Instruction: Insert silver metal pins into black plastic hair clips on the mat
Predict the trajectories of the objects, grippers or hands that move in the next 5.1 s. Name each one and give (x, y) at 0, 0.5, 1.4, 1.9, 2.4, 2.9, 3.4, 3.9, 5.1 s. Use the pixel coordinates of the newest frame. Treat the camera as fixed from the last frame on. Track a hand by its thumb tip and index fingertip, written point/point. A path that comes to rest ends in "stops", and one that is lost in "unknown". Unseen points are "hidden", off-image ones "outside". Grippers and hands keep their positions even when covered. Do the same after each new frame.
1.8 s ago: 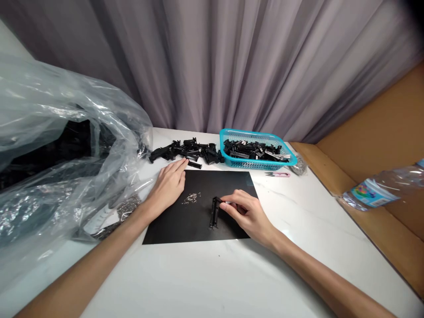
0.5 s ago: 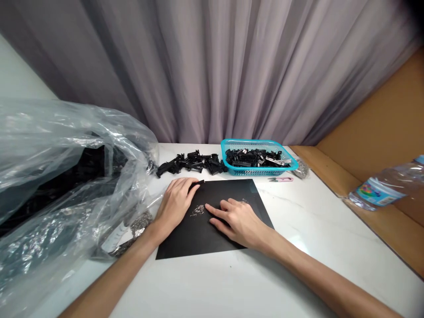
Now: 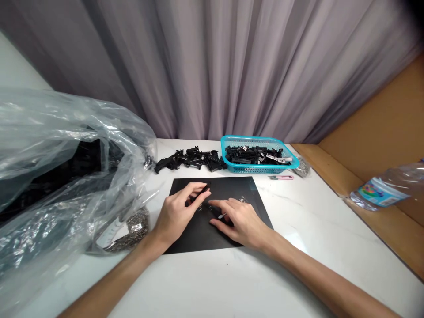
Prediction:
black plastic hair clip base: (216, 213) (218, 211) (221, 207) (223, 220) (219, 209) (221, 210) (221, 211) (221, 211) (222, 214)
black plastic hair clip top piece: (202, 190) (204, 186) (217, 207) (223, 217) (218, 209) (219, 209) (220, 210) (220, 210) (221, 214)
thin metal tool with white tip: hidden hidden hidden hidden (243, 200) (241, 213) (254, 205) (257, 205) (241, 216)
left hand: (208, 195)/(205, 188) (204, 190)/(210, 179) (219, 213)/(221, 209) (222, 234)/(228, 214) (222, 222)/(225, 195) (219, 223)/(224, 192) (219, 222)/(225, 196) (219, 222)/(224, 196) (218, 219)/(228, 198)
right hand: (213, 221)/(210, 204) (219, 209)/(219, 212) (226, 200)/(227, 203) (228, 201)/(225, 203) (228, 204)/(229, 206) (229, 220)/(226, 223) (228, 224)/(226, 225) (232, 223)/(228, 227) (225, 227)/(225, 226)

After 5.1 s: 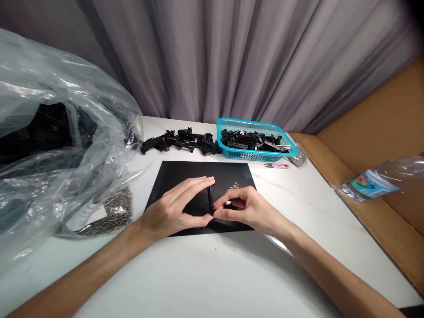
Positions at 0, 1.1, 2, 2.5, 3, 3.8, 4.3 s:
thin metal tool with white tip: (231, 203) (234, 203) (236, 198) (237, 195) (229, 196) (227, 201) (226, 203)
left hand: (207, 205)/(218, 183) (211, 212)/(213, 180) (210, 209)/(207, 181) (212, 210)/(209, 179) (215, 215)/(210, 185) (214, 216)/(211, 188) (213, 216)/(212, 189)
right hand: (213, 214)/(214, 212) (229, 206)/(231, 211) (225, 214)/(210, 211) (231, 200)/(231, 199) (224, 197)/(222, 203) (221, 202)/(219, 208) (219, 206)/(218, 213)

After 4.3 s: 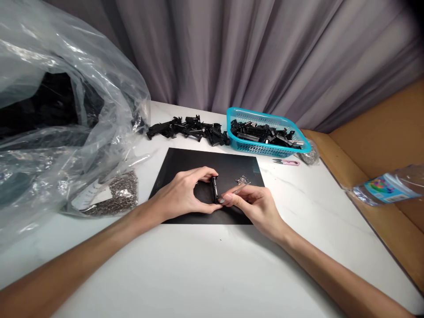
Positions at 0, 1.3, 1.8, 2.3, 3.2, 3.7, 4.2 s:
black plastic hair clip base: (215, 190) (216, 190) (216, 190) (219, 181) (218, 187) (217, 183) (219, 183)
black plastic hair clip top piece: (214, 190) (214, 190) (214, 190) (217, 181) (217, 187) (216, 183) (218, 183)
thin metal tool with white tip: (233, 193) (235, 193) (235, 192) (239, 185) (249, 177) (233, 192) (240, 192)
left hand: (217, 206)/(218, 178) (216, 204)/(219, 178) (216, 205)/(221, 178) (222, 202)/(221, 200) (223, 198)/(221, 203) stops
right hand: (225, 196)/(223, 203) (228, 195)/(226, 200) (228, 195)/(226, 201) (232, 188)/(230, 194) (241, 176)/(241, 189) (229, 194)/(230, 192) (224, 197)/(225, 197)

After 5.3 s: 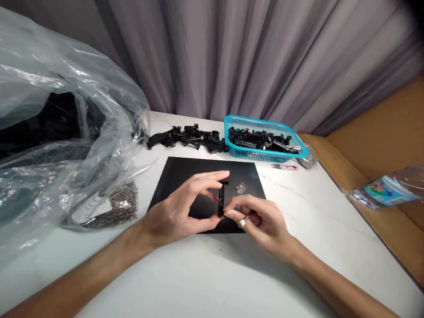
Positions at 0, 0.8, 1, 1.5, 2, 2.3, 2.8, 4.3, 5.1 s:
thin metal tool with white tip: (246, 218) (243, 220) (243, 224) (247, 222) (243, 224) (241, 234) (244, 213) (240, 199) (250, 188)
left hand: (215, 214)/(225, 187) (219, 211)/(232, 184) (219, 212)/(233, 185) (220, 212)/(232, 182) (218, 210)/(236, 186) (222, 211)/(235, 186) (218, 209)/(232, 187) (218, 208)/(220, 175) (228, 224)/(225, 187)
right hand: (230, 212)/(227, 216) (230, 217)/(225, 219) (233, 218)/(224, 222) (238, 218)/(226, 223) (234, 219)/(225, 221) (240, 221)/(225, 221) (224, 219)/(228, 221) (238, 198)/(231, 196) (245, 188)/(243, 196)

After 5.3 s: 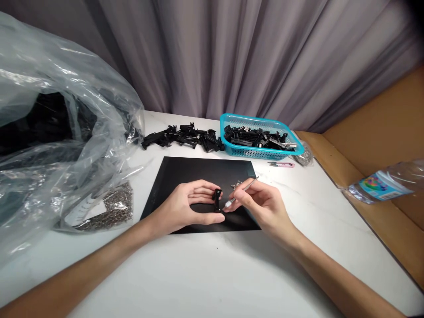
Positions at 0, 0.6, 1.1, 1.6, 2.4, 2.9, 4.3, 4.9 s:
thin metal tool with white tip: (240, 192) (236, 196) (236, 198) (235, 200) (259, 175) (260, 175) (249, 200) (237, 196)
right hand: (234, 193)/(233, 200) (231, 200)/(229, 205) (230, 203)/(228, 210) (229, 206)/(226, 212) (252, 185)/(236, 179) (253, 175)/(248, 177) (233, 191)/(229, 190) (222, 188)/(221, 191)

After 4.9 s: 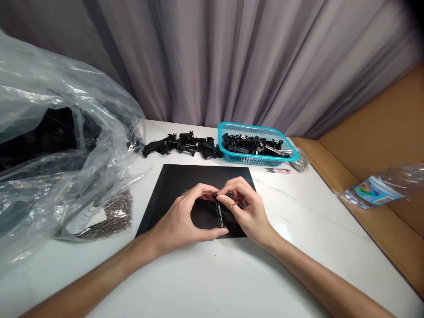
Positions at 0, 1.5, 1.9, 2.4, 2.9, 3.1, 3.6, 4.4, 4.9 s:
thin metal tool with white tip: (235, 203) hidden hidden (233, 212) (231, 214) (233, 208) (237, 192) (232, 193) (230, 193)
right hand: (221, 196)/(220, 198) (242, 181)/(227, 185) (238, 188)/(227, 192) (229, 204)/(217, 199) (227, 206)/(215, 199) (237, 196)/(223, 188) (241, 180)/(233, 196) (227, 192)/(223, 201) (226, 194)/(220, 202)

